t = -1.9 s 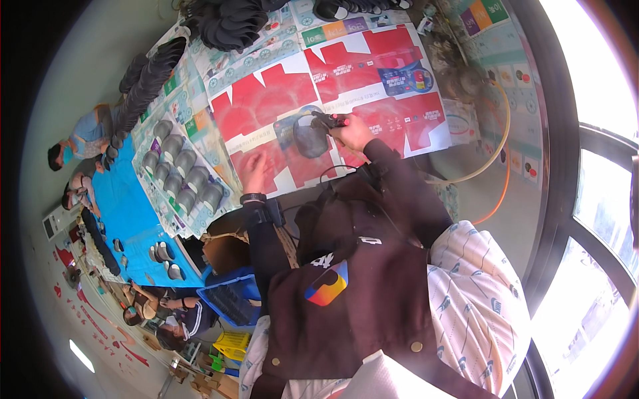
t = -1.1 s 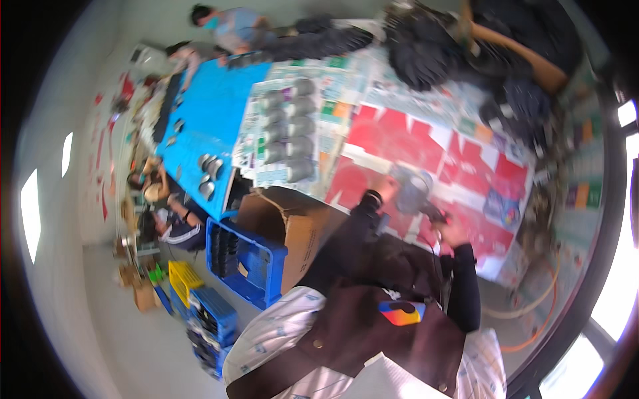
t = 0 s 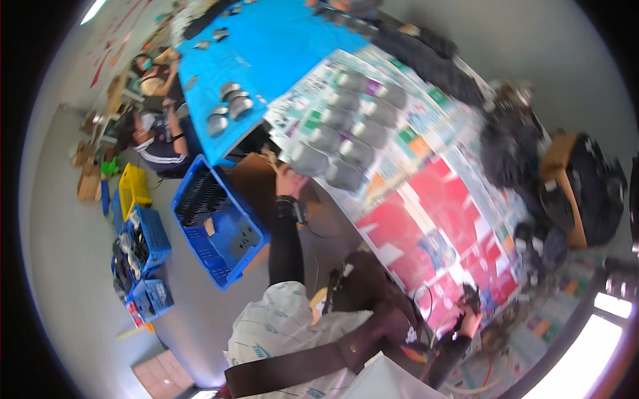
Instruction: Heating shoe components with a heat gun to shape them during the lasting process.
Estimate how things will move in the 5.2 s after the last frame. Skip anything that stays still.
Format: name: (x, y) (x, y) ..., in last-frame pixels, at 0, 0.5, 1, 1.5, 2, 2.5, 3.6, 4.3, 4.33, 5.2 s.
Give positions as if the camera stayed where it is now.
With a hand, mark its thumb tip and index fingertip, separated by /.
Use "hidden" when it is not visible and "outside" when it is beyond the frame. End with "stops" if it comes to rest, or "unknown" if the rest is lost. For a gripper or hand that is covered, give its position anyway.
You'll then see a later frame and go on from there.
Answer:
black spray gun with hose: (469, 298) (462, 285) (464, 292) (462, 338) (459, 340) (458, 344) (467, 320) (451, 317) (450, 317) (449, 295)
dark curved shoe piece: hidden hidden hidden hidden hidden hidden (364, 210) (379, 165) (379, 165) (410, 254)
left hand: (294, 167)/(291, 161) (305, 171)/(303, 161) (345, 166)/(339, 160) (531, 240)/(543, 228) (544, 267)/(551, 272) (542, 239)/(547, 237) (362, 195)/(356, 189) (385, 174)/(394, 167) (385, 175)/(390, 170) (407, 249)/(407, 237)
right hand: (466, 305)/(468, 297) (457, 292)/(460, 283) (458, 298)/(462, 291) (456, 344)/(464, 336) (453, 346)/(458, 341) (453, 349)/(456, 344) (460, 328)/(464, 319) (444, 324)/(450, 315) (444, 324)/(450, 314) (444, 301)/(448, 295)

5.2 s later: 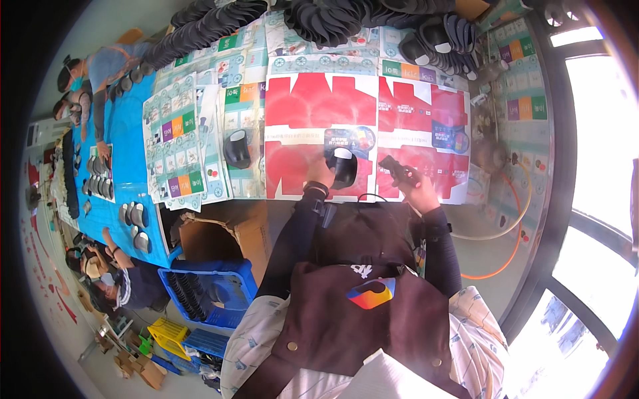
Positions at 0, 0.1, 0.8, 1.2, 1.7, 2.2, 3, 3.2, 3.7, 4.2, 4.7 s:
black spray gun with hose: (398, 172) (396, 172) (334, 158) (337, 160) (340, 167) (340, 170) (343, 158) (345, 168) (338, 151) (337, 153) (336, 161)
dark curved shoe piece: (341, 167) (336, 162) (311, 161) (313, 160) stops
left hand: (334, 166)/(325, 157) (328, 162)/(320, 157) (305, 157)/(306, 154) (309, 157)/(309, 153) (312, 158)/(311, 153) (310, 157)/(310, 153) (316, 159)/(312, 153) (316, 157)/(311, 152) (307, 157)/(302, 154) (280, 166)/(279, 165) (283, 167)/(284, 166)
right hand: (399, 181)/(398, 171) (396, 180)/(396, 171) (337, 162)/(339, 156) (341, 162)/(344, 159) (344, 171)/(346, 166) (341, 173)/(343, 167) (349, 165)/(351, 158) (351, 171)/(352, 168) (341, 161)/(341, 161) (341, 161)/(343, 160) (340, 168)/(343, 167)

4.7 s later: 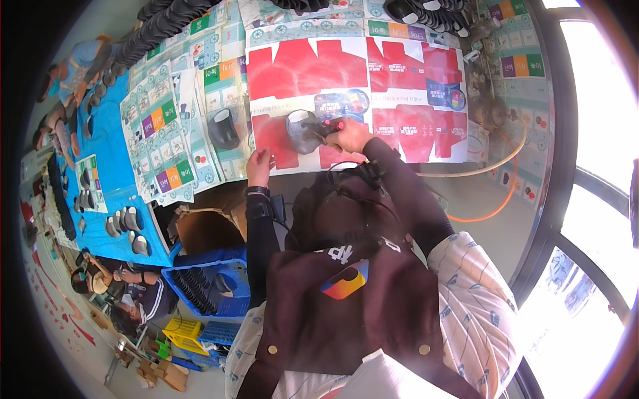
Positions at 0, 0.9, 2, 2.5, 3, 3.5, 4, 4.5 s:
black spray gun with hose: (323, 130) (377, 113) (382, 112) (369, 104) (379, 121) (333, 117) (311, 104) (320, 98)
dark curved shoe piece: (303, 132) (314, 128) (167, 79) stops
dark curved shoe piece: (224, 130) (224, 130) (224, 130) (216, 139) (245, 173) (300, 111) stops
left hand: (268, 146)/(269, 145) (304, 129)/(296, 131) (159, 101)/(161, 100) (214, 140)/(207, 142) (239, 177)/(230, 174) (294, 111)/(284, 109) (292, 112)/(287, 110) (295, 111)/(291, 108)
right hand: (329, 136)/(332, 135) (376, 125)/(372, 120) (384, 122)/(379, 111) (371, 115)/(367, 110) (380, 135)/(378, 124) (339, 127)/(340, 121) (316, 108)/(318, 104) (325, 103)/(328, 101)

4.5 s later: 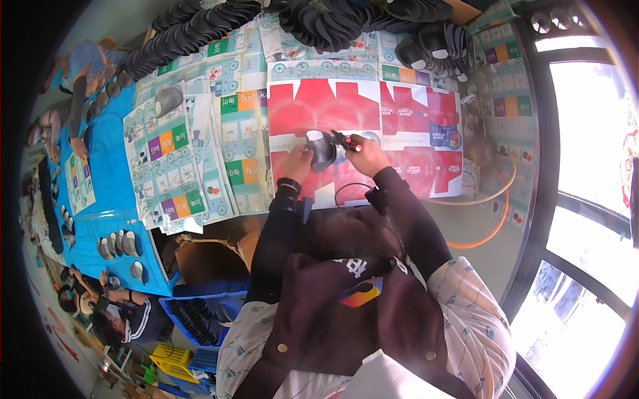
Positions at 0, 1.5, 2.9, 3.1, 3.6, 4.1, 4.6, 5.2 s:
black spray gun with hose: (344, 142) (353, 149) (341, 147) (342, 145) (342, 159) (348, 148) (397, 154) (395, 151)
left hand: (310, 149)/(304, 145) (310, 148)/(308, 146) (273, 159)/(272, 157) (275, 157)/(275, 155) (281, 154)/(283, 155) (290, 149)/(285, 151) (281, 144)/(277, 144) (321, 145)/(316, 147)
right hand: (349, 148)/(350, 145) (358, 155)/(359, 151) (347, 157)/(346, 156) (349, 152)/(347, 149) (346, 165)/(343, 159) (355, 158)/(353, 149) (395, 163)/(393, 157) (396, 160)/(393, 153)

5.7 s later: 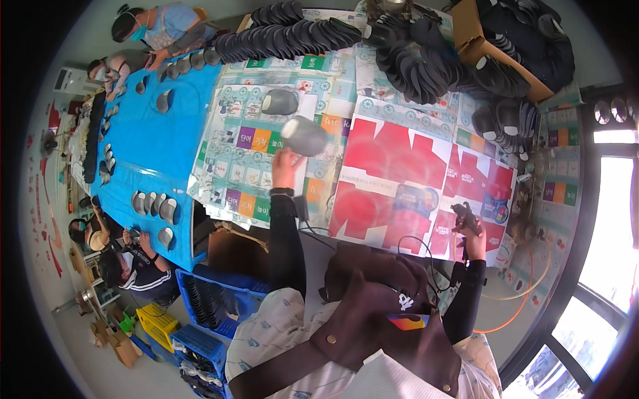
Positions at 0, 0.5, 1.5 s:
black spray gun with hose: (466, 219) (466, 230) (489, 240)
dark curved shoe piece: (304, 136) (259, 129) (384, 149)
left hand: (287, 147)/(290, 147) (260, 139)/(253, 137) (526, 130)/(539, 135)
right hand: (464, 226)/(461, 218) (461, 237)/(462, 229) (487, 248)/(488, 242)

